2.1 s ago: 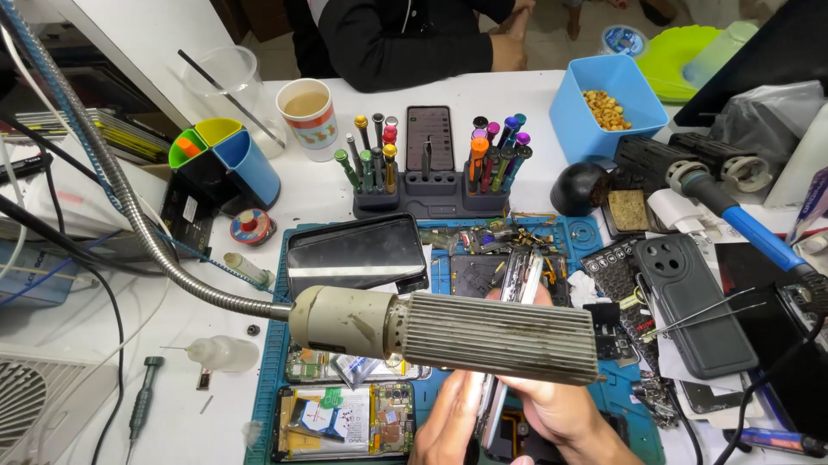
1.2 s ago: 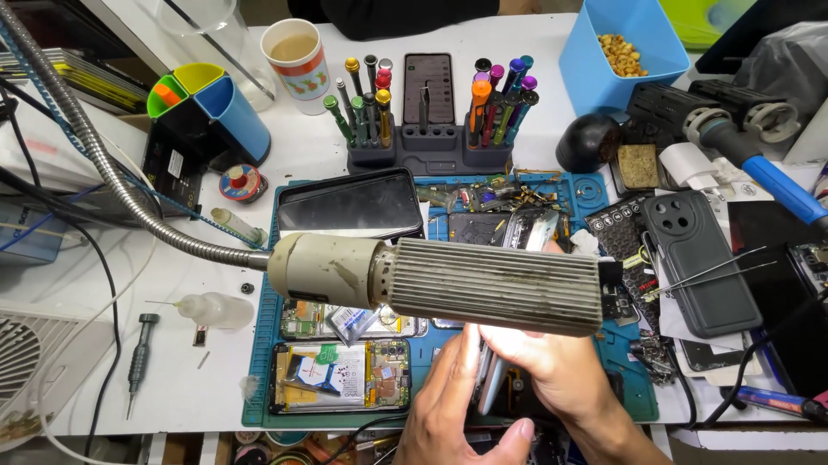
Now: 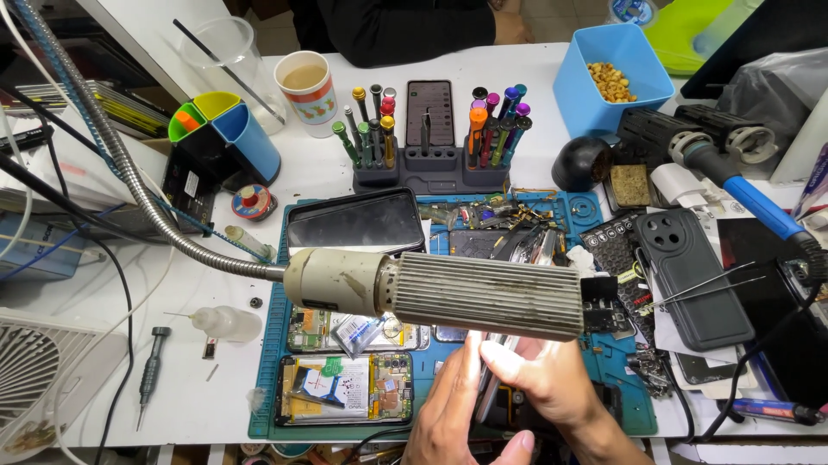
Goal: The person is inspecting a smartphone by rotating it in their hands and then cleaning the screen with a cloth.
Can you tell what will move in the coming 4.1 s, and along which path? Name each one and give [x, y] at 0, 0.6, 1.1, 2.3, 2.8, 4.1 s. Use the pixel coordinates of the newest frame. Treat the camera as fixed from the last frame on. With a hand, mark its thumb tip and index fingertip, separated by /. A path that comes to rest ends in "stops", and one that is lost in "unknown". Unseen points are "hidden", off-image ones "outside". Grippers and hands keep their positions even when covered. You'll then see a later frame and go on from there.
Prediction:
light blue smartphone: [499, 351] [511, 362] [538, 455] outside outside outside
left hand: [529, 431]/[472, 331] [542, 457]/[480, 355] outside outside outside outside
right hand: [484, 347]/[483, 303] [493, 373]/[514, 316] outside/[513, 418] outside outside outside

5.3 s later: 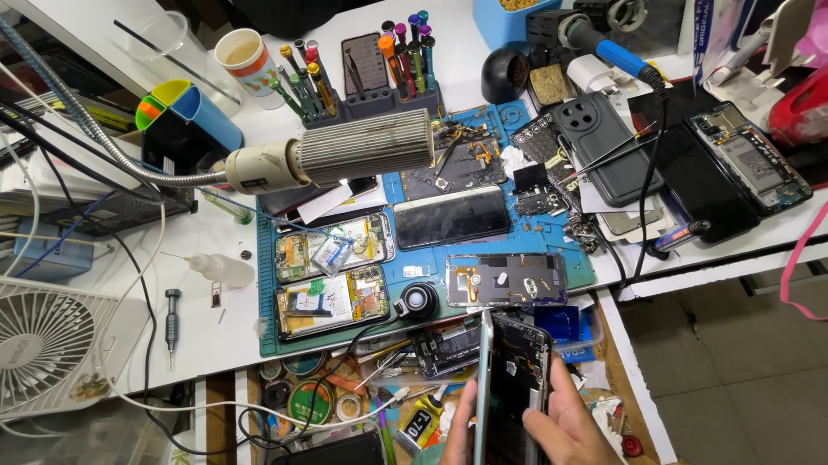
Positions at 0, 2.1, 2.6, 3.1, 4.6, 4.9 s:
light blue smartphone: [512, 394] [496, 400] [508, 396] [558, 406] [493, 405] [476, 405]
right hand: [527, 408]/[551, 353] [515, 385]/[500, 358] [521, 422]/[534, 364] [563, 383]/[546, 356] [505, 418]/[505, 360] [487, 425]/[504, 422]

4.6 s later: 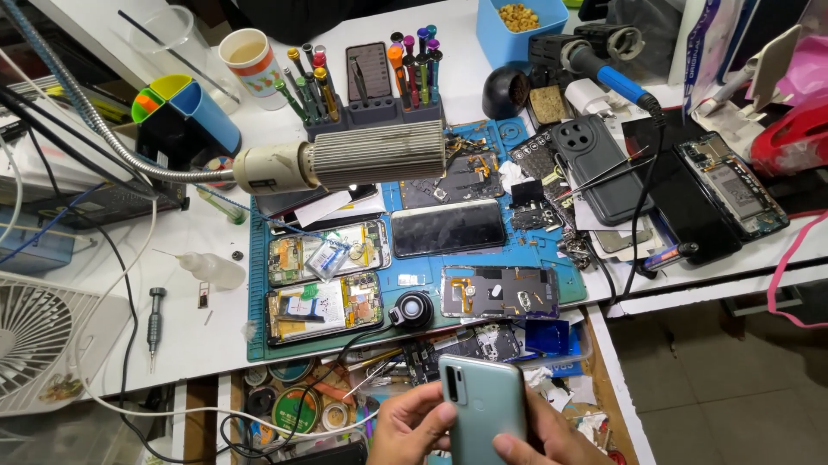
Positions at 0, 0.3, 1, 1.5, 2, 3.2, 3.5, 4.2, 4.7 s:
light blue smartphone: [486, 416] [468, 415] [481, 427] [481, 421] [527, 404] [470, 392] [508, 398] [544, 397] [556, 394]
left hand: [454, 403]/[467, 384] [439, 405]/[454, 390] [452, 423]/[466, 401] [450, 415]/[466, 396] [509, 412]/[515, 391] [443, 359]/[450, 348] [486, 383]/[491, 366] [512, 410]/[510, 398] [515, 414]/[516, 383]
right hand: [498, 429]/[498, 371] [479, 436]/[495, 433] [504, 405]/[509, 422] [507, 394]/[501, 423] [527, 399]/[515, 398] [496, 409]/[475, 438] [522, 397]/[498, 380] [568, 395]/[537, 379] [567, 399]/[551, 371]

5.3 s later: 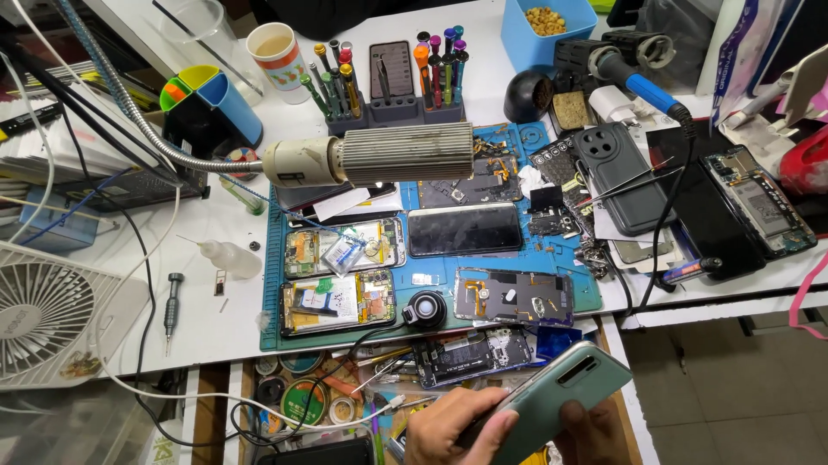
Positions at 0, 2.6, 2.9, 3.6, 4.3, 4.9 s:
light blue smartphone: [554, 403] [457, 381] [498, 394] [503, 393] [480, 396] [467, 438]
right hand: [565, 398]/[549, 384] [478, 434]/[465, 385] [510, 404]/[480, 398] [522, 400]/[500, 378] [498, 406]/[497, 414] [474, 449]/[475, 434]

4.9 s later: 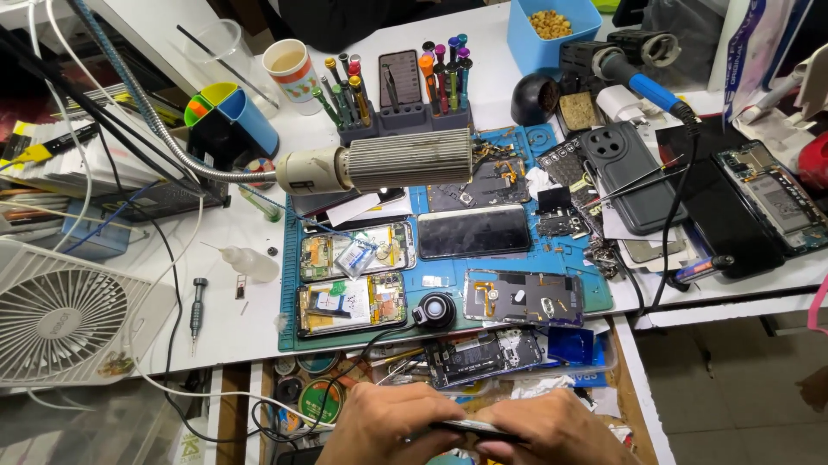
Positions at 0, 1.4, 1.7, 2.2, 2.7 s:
light blue smartphone: [474, 431] [508, 383] [532, 360] [526, 353] [469, 411]
left hand: [468, 430]/[466, 418] [479, 412]/[442, 392] [547, 422]/[505, 446] [545, 411]/[491, 428] [449, 420]/[428, 343]
right hand: [481, 442]/[482, 428] [546, 386]/[514, 392] [554, 346]/[525, 346] [554, 342]/[555, 342] [494, 414]/[517, 407]

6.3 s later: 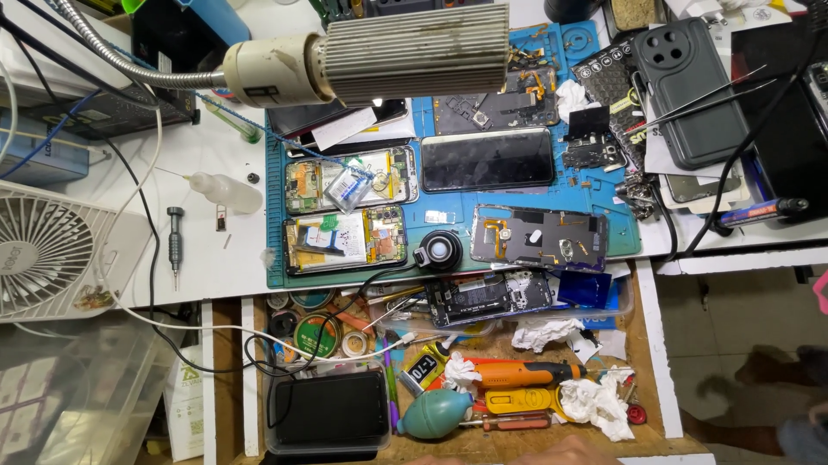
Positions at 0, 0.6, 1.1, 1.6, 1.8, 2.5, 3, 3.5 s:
light blue smartphone: hidden hidden hidden [511, 344] [585, 310] [618, 273] [563, 310] [628, 342]

